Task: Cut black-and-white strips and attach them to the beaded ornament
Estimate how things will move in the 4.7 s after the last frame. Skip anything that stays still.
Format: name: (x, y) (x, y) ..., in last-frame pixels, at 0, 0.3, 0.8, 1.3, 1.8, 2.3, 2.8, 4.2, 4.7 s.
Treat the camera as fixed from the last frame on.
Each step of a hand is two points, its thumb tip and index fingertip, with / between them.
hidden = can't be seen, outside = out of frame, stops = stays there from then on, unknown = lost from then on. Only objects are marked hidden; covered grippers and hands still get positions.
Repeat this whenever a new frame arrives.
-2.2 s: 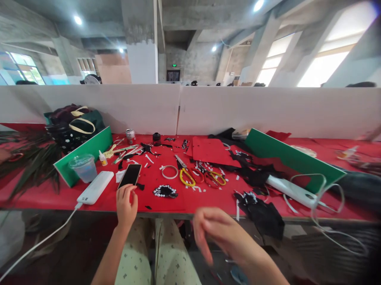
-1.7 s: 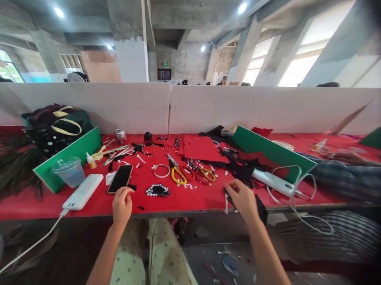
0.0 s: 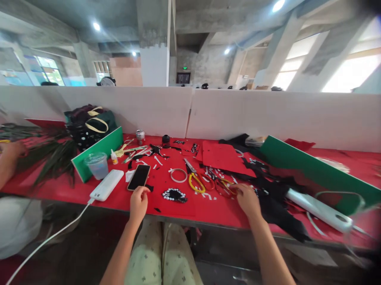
small white tape piece: hidden hidden hidden hidden hidden hidden (210, 169) (181, 163) (182, 165)
left hand: (143, 195)/(149, 193) (142, 196)/(149, 193) (142, 196)/(149, 194) (143, 195)/(149, 194) (145, 196)/(151, 195) (145, 195)/(150, 194) (159, 183)/(162, 177) (183, 165)/(184, 164) (183, 167)/(184, 168)
right hand: (238, 191)/(229, 187) (236, 193)/(229, 192) (237, 185)/(231, 184) (229, 183)/(222, 176) (225, 179)/(222, 176) (226, 179)/(225, 180) (211, 168)/(210, 168) (184, 166)/(181, 162) (184, 165)/(182, 166)

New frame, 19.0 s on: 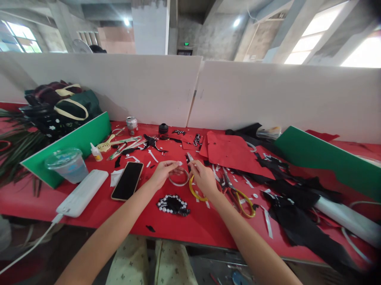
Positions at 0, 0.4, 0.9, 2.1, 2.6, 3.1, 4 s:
small white tape piece: (180, 163) (180, 163) (180, 163) (179, 162) (180, 163) (173, 157) (171, 159)
left hand: (180, 163)/(182, 165) (180, 163)/(182, 165) (181, 163)/(182, 165) (180, 162)/(182, 164) (182, 164)/(181, 166) (172, 157)/(174, 159) (172, 160)/(172, 160)
right hand: (191, 166)/(188, 167) (189, 164)/(187, 167) (189, 168)/(190, 171) (191, 162)/(189, 165) (192, 162)/(191, 159) (253, 186)/(250, 183) (247, 180)/(240, 178)

